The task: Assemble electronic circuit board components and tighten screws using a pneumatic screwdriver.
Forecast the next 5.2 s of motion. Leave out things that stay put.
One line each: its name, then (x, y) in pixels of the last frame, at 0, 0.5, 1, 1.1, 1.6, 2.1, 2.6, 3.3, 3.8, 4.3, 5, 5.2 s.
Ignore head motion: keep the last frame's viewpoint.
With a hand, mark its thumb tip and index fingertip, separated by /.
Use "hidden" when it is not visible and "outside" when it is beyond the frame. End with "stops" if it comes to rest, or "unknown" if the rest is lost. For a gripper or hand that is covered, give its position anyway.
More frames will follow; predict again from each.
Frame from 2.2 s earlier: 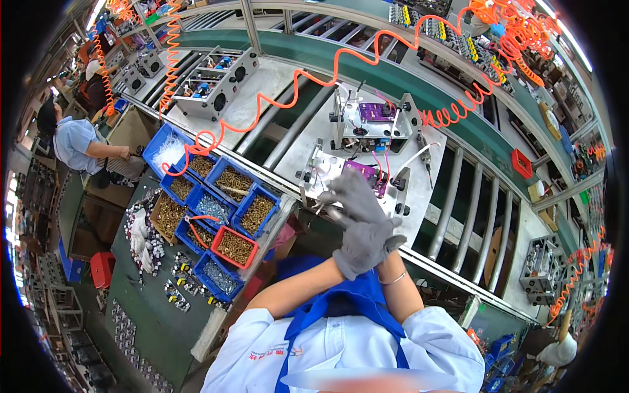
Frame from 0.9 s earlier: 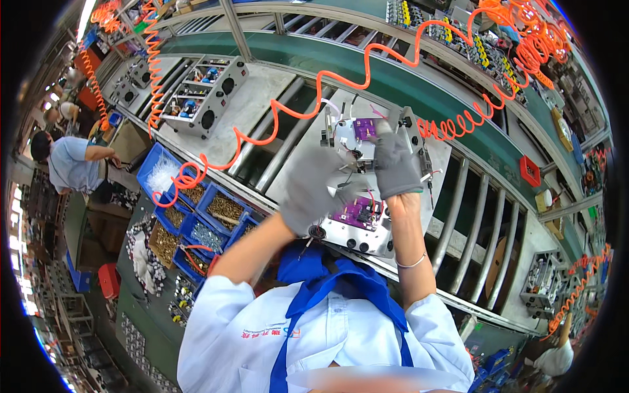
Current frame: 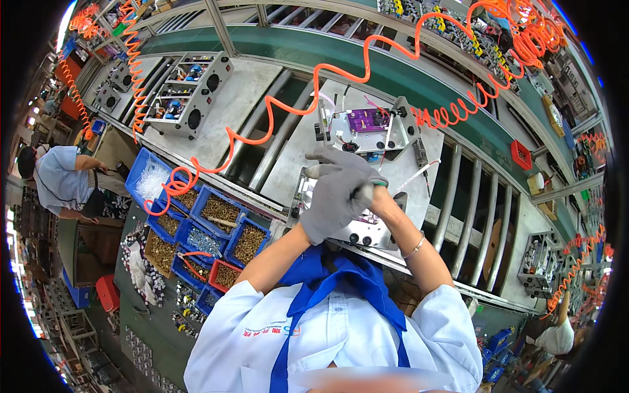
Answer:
orange electric screwdriver: hidden hidden hidden hidden hidden (473, 342) (473, 342) (473, 342) (475, 344) (476, 332) stops
left hand: (371, 190)/(370, 182) (395, 223)/(392, 217) (438, 208)/(434, 201) (439, 194)/(437, 183) (384, 125)/(382, 124) (371, 72)/(372, 66) (476, 242)/(482, 237) (463, 356)/(460, 355) (467, 342)/(473, 332) (464, 331)/(474, 319) (464, 329)/(461, 334) (468, 338)/(466, 343)
right hand: (328, 182)/(315, 169) (338, 162)/(331, 156) (451, 122)/(458, 100) (463, 126)/(489, 106) (447, 218)/(460, 203) (443, 306)/(451, 306) (455, 354)/(447, 360) (456, 369)/(449, 371) (465, 345)/(459, 347) (463, 341)/(456, 345) (469, 352)/(464, 354) (464, 358)/(458, 359)

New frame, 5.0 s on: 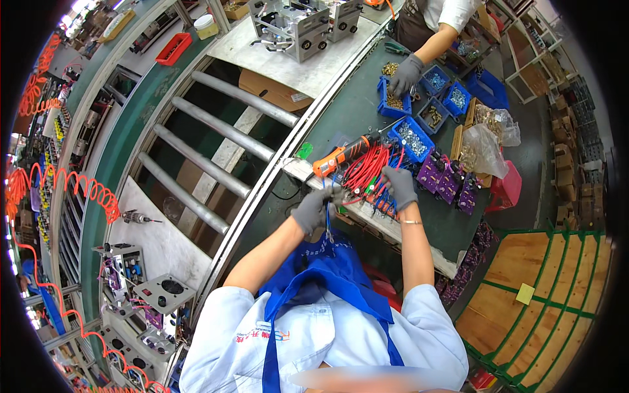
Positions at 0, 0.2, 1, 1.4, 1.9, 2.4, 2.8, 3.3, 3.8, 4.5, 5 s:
red lead wire: (401, 157) (407, 167) (236, 200) (112, 277) (104, 244) (113, 257) (114, 256) (113, 258) (108, 267) (99, 262) (107, 262)
blue lead wire: hidden hidden (230, 234) (105, 286) (104, 251) (113, 261) (118, 266) (114, 263) (109, 269) (123, 276) (123, 276)
red lead wire: (344, 201) (327, 211) (240, 254) (179, 331) (175, 354) (166, 339) (165, 334) (162, 333) stops
blue lead wire: (327, 211) (344, 206) (234, 245) (189, 304) (158, 348) (154, 337) (154, 332) stops
left hand: (329, 186)/(339, 189) (342, 184)/(353, 186) (238, 241)/(246, 237) (154, 316)/(152, 303) (160, 348)/(157, 339) (154, 336)/(151, 328) (153, 329)/(152, 321) (150, 328)/(148, 320) stops
right hand: (385, 168)/(384, 177) (389, 179)/(390, 187) (232, 213)/(235, 217) (118, 288)/(125, 288) (112, 253)/(119, 249) (120, 256)/(123, 251) (127, 258)/(127, 255) (121, 255)/(124, 252) (116, 268)/(119, 264) (108, 264)/(112, 261) (117, 262)/(120, 261)

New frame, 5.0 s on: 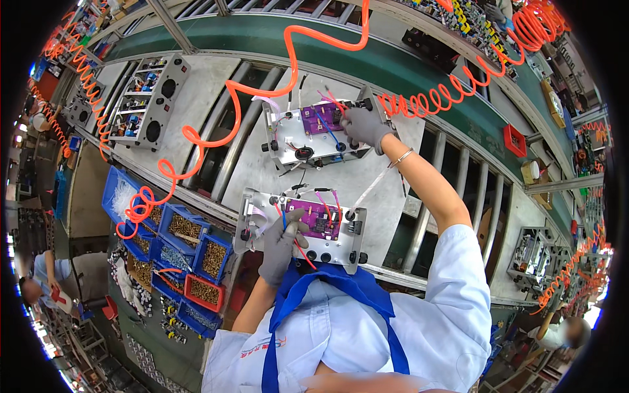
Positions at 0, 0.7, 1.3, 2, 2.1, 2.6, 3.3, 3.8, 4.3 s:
pneumatic screwdriver: (394, 146) (394, 146) (394, 146) (394, 146) (394, 146) (394, 146) (394, 146) (405, 147) (407, 175)
red lead wire: (337, 103) (340, 114) (339, 131) stops
red lead wire: (299, 246) (313, 244) (328, 221) (309, 231) (313, 226) (323, 224) (330, 207) hidden hidden
blue lead wire: (284, 220) (297, 222) (317, 259) (274, 275) (267, 247) (296, 230) (306, 234) hidden hidden
left hand: (295, 223)/(301, 212) (309, 225)/(316, 210) (325, 263)/(334, 259) (269, 243)/(285, 236) (276, 241)/(288, 232) (307, 227)/(308, 224) (312, 230)/(298, 234) (306, 244)/(293, 253) (189, 270)/(187, 271)
right hand: (344, 125)/(344, 128) (342, 133)/(347, 131) (330, 209)/(325, 215) (323, 244)/(326, 241) (325, 239)/(328, 238) (325, 233)/(334, 233) (322, 237)/(330, 236) (406, 141)/(419, 132) (402, 162)/(397, 165)

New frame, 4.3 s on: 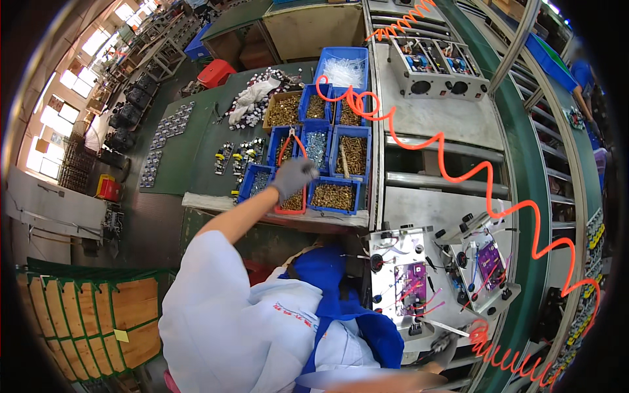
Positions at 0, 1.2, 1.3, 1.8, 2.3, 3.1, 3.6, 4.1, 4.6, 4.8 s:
pneumatic screwdriver: (444, 344) outside outside outside outside (497, 371) (500, 372) (518, 317) (523, 285) (527, 277)
left hand: (318, 173)/(312, 169) (279, 106)/(281, 107) (271, 94)/(271, 96) (322, 91)/(335, 92) (464, 287)/(463, 294) (493, 276)/(480, 291) (492, 266)/(491, 269) (493, 264)/(486, 269) (493, 260)/(488, 265) (490, 259)/(487, 265)
right hand: (456, 337)/(452, 333) outside outside outside outside (509, 363)/(526, 357) (516, 362)/(529, 361) (526, 293)/(539, 292) (530, 264)/(532, 262) (532, 258)/(539, 256)

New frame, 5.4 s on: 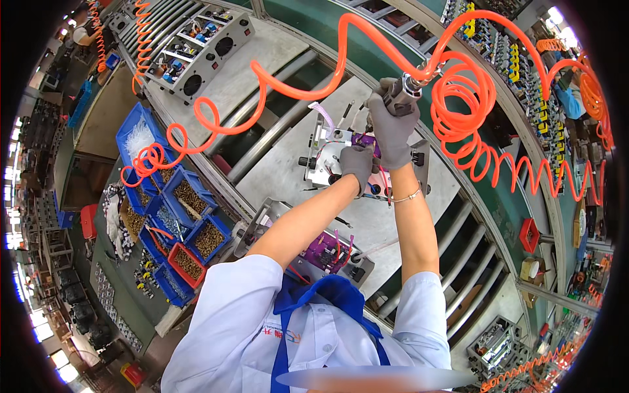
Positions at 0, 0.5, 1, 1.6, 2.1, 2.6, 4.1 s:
pneumatic screwdriver: (401, 96) (440, 143) (430, 233) (446, 293) (452, 270) (464, 266) (438, 189)
blue lead wire: (357, 174) (357, 174) (357, 174) (357, 174) (357, 174) (364, 184) (371, 173)
left hand: (372, 149)/(376, 156) (362, 169)/(369, 175) (342, 195)/(350, 205) (349, 204)/(360, 210) (353, 195)/(361, 205) (362, 165)/(368, 178) (378, 175)/(377, 180)
right hand: (374, 97)/(382, 82) (417, 130)/(429, 117) (454, 226)/(453, 217) (439, 288)/(459, 256) (443, 262)/(467, 231) (461, 251)/(487, 229) (417, 171)/(436, 153)

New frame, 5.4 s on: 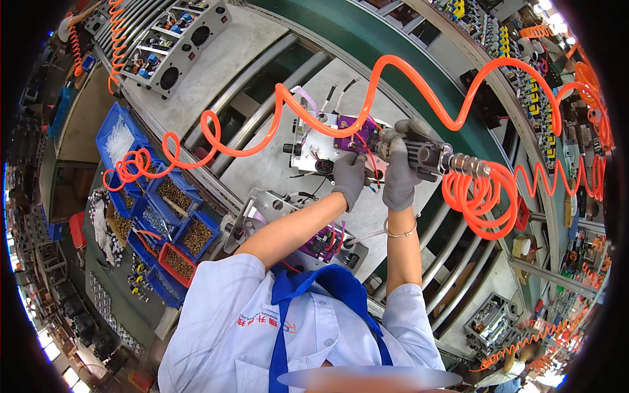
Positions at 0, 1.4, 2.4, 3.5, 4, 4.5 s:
pneumatic screwdriver: (421, 154) (421, 279) (392, 315) (353, 245) (320, 220) (365, 327)
blue lead wire: (356, 155) (361, 171) stops
red lead wire: (289, 264) (289, 264) (289, 264) (309, 256) (313, 252) (308, 256)
left hand: (364, 155)/(369, 161) (311, 203)/(321, 200) (284, 252)/(287, 260) (313, 227)/(308, 238) (319, 226)/(311, 229) (277, 243)/(291, 243)
right hand: (393, 140)/(412, 124) (404, 266)/(430, 242) (376, 313)/(398, 285) (318, 235)/(329, 215) (284, 221)/(287, 198) (338, 319)/(352, 291)

